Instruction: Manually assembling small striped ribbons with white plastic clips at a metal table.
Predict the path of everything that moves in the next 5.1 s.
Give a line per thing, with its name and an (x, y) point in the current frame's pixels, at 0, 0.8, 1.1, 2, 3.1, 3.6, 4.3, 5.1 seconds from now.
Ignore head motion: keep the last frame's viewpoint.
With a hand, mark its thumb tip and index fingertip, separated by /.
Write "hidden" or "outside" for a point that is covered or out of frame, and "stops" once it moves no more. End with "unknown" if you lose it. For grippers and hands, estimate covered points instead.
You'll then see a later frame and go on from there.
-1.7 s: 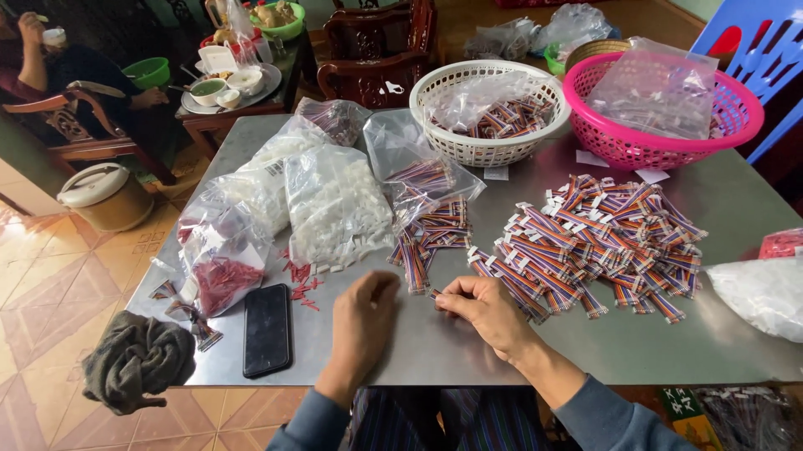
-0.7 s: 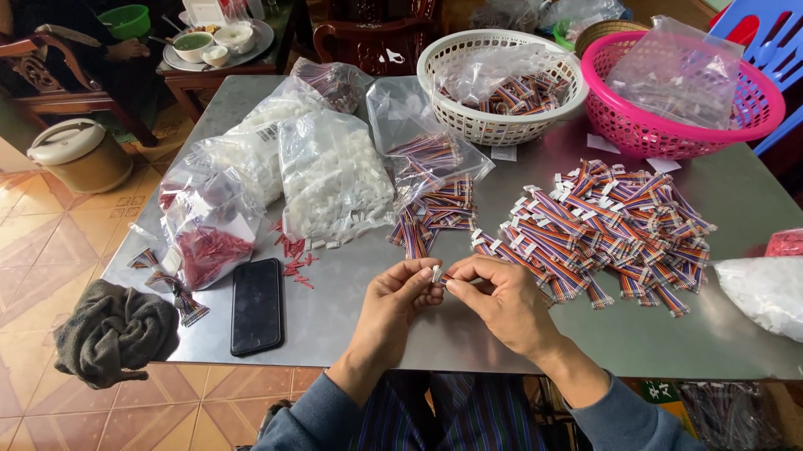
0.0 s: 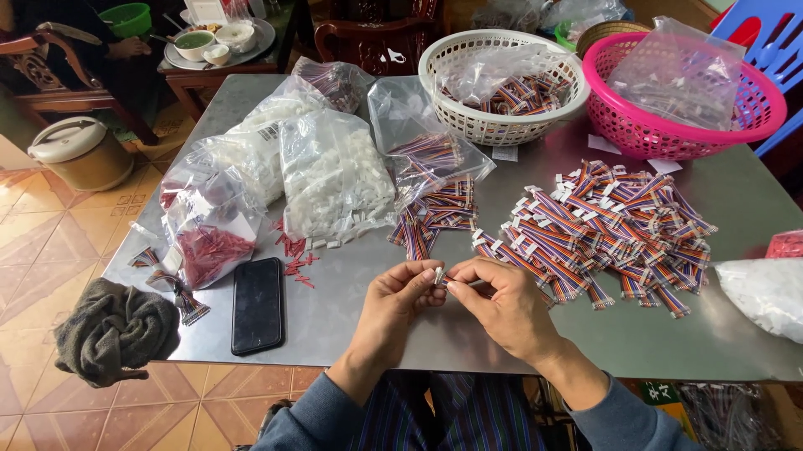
left hand: (434, 272)/(441, 266) (442, 288)/(444, 271) (439, 290)/(443, 276) (436, 289)/(439, 276) (432, 290)/(439, 279) (430, 284)/(433, 274) (437, 274)/(438, 289) (432, 272)/(426, 294)
right hand: (451, 281)/(453, 294) (453, 290)/(459, 304) (449, 295)/(456, 300) (453, 288)/(451, 298) (448, 290)/(446, 296) (444, 289)/(444, 291) (444, 288)/(441, 299) (440, 294)/(444, 304)

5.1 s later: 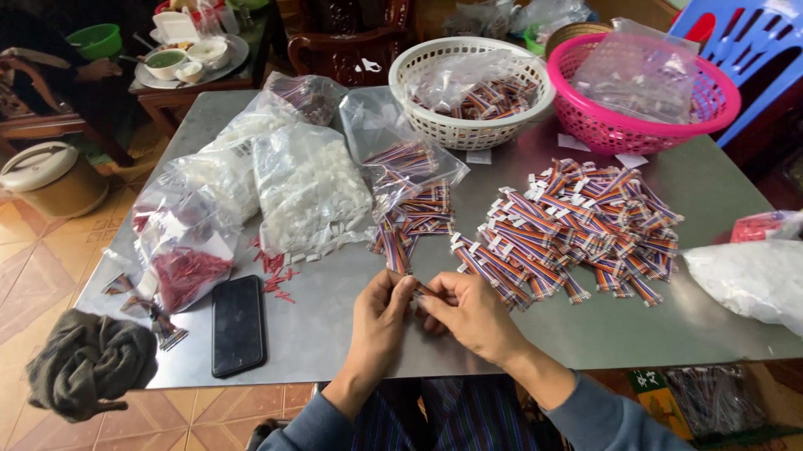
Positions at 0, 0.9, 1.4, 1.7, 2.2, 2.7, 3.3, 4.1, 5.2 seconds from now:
striped ribbon cable: (427, 294) (482, 263) hidden hidden hidden hidden hidden hidden hidden
white plastic clip: (415, 289) (470, 262) hidden hidden hidden hidden hidden hidden hidden
striped ribbon cable: hidden hidden (397, 272) (427, 272) (435, 284) (430, 322) (416, 293) (432, 282) (425, 286)
left hand: (410, 279)/(405, 301) (405, 285)/(400, 281) (386, 277)/(391, 276) (426, 294)/(427, 302) (437, 308)/(432, 313) (419, 290)/(417, 296) (408, 283)/(403, 298) (316, 265)/(311, 259) (411, 277)/(417, 273)
right hand: (418, 300)/(423, 310) (463, 268)/(476, 259) (420, 294)/(422, 286) (419, 293)/(416, 291) (426, 281)/(424, 278) (413, 302)/(418, 312) (415, 295)/(411, 303) (424, 283)/(428, 295) (429, 289)/(432, 296)

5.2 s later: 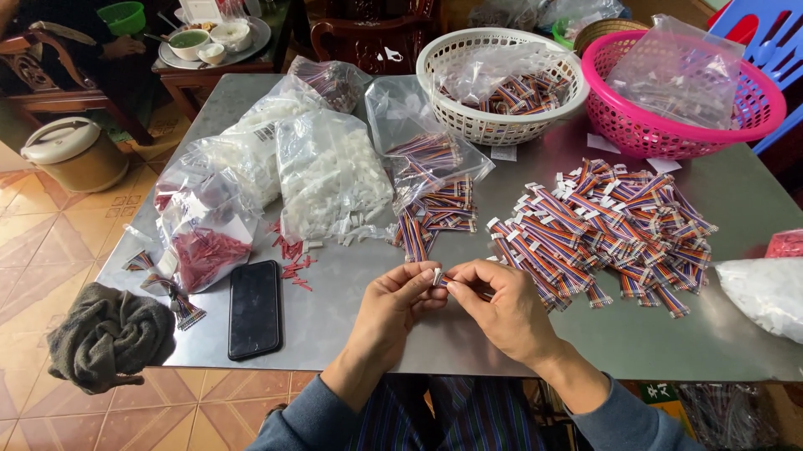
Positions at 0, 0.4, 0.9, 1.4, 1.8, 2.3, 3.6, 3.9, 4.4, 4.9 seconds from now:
striped ribbon cable: (448, 282) (450, 283) (455, 288) (457, 289) (451, 289) (450, 288) (442, 286) (444, 288) (444, 290) (512, 262)
left hand: (433, 272)/(438, 268) (434, 276)/(440, 270) (440, 286)/(443, 273) (442, 292)/(442, 275) (436, 290)/(440, 277) (432, 289)/(439, 277) (431, 269)/(435, 288) (442, 274)/(440, 291) (441, 273)/(440, 291) (421, 258)/(405, 259)
right hand: (451, 285)/(454, 293) (453, 285)/(462, 299) (452, 290)/(460, 304) (455, 295)/(458, 308) (452, 291)/(451, 304) (447, 293)/(446, 303) (442, 287)/(440, 298) (445, 287)/(441, 297) (443, 290)/(441, 299) (495, 258)/(499, 253)

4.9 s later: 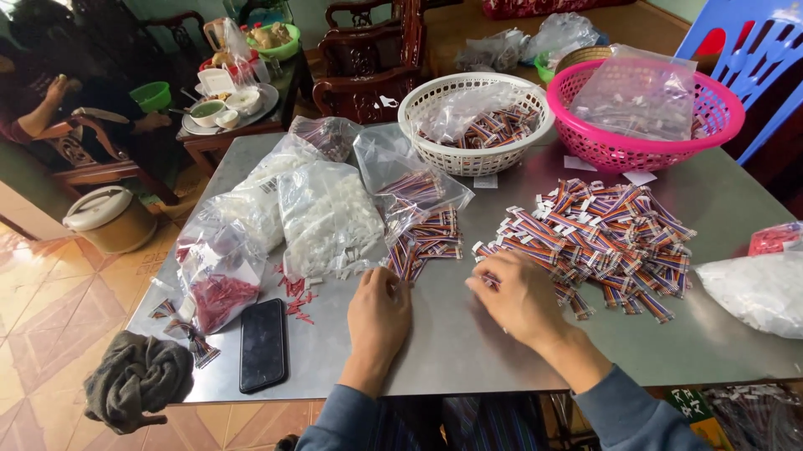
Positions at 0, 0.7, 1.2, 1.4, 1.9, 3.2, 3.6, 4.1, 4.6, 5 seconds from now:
striped ribbon cable: (400, 269) (426, 294) (431, 297) (440, 308) (432, 341) (426, 308) stops
left hand: (408, 286)/(394, 288) (428, 318)/(427, 323) (437, 326)/(432, 333) (443, 331)/(441, 340) (421, 311)/(422, 317) (341, 285)/(343, 268) (357, 283)/(340, 293) (374, 287)/(373, 283) (414, 298)/(420, 294) (417, 300)/(423, 296)
right hand: (473, 280)/(477, 275) (420, 314)/(419, 315) (423, 311)/(426, 318) (432, 302)/(433, 305) (412, 323)/(425, 340) (422, 311)/(425, 323) (425, 311)/(426, 322) (430, 307)/(437, 323) stops

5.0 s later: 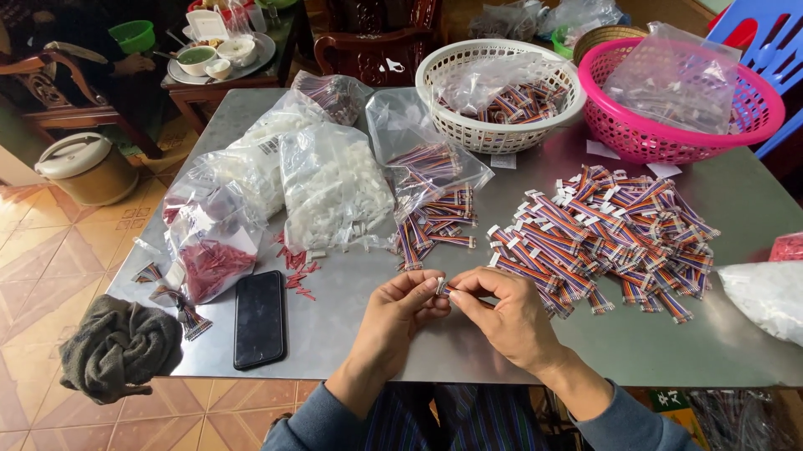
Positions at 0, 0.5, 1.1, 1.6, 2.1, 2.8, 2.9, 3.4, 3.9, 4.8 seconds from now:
left hand: (435, 282)/(441, 279) (440, 289)/(448, 281) (440, 296)/(445, 288) (440, 298)/(443, 286) (439, 299)/(445, 288) (431, 294)/(436, 283) (431, 294)/(436, 282) (431, 288)/(439, 280) (446, 288)/(444, 303) (441, 284)/(435, 305)

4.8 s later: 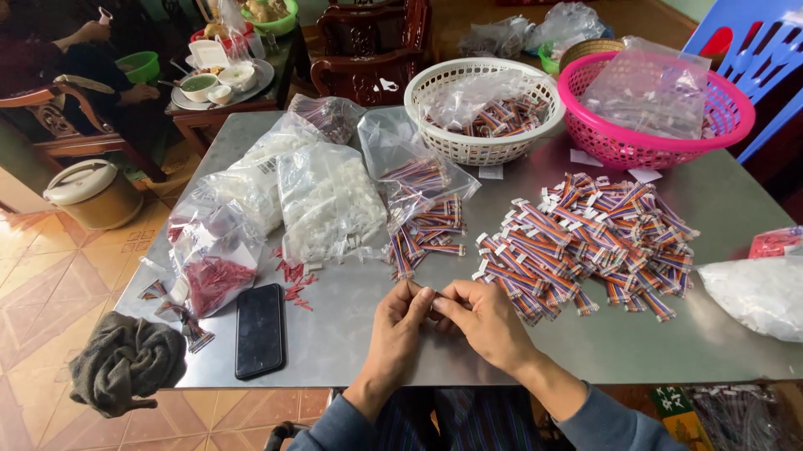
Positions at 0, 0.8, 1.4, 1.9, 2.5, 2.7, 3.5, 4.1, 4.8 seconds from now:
striped ribbon cable: hidden (437, 251) (444, 229) (439, 277) (441, 299) (448, 295) (454, 296) (458, 300) (457, 307)
left hand: (430, 290)/(425, 311) (425, 288)/(425, 293) (428, 287)/(433, 296) (437, 295)/(447, 296) (443, 316)/(449, 325) (449, 319)/(450, 329) (442, 313)/(450, 326) (453, 326)/(456, 334) (451, 325)/(455, 337)
right hand: (433, 300)/(440, 321) (445, 259)/(458, 251) (468, 228)/(465, 232) (446, 314)/(448, 307) (448, 305)/(439, 307) (441, 319)/(436, 312) (450, 303)/(443, 314) (446, 313)/(448, 316) (445, 306)/(448, 315)

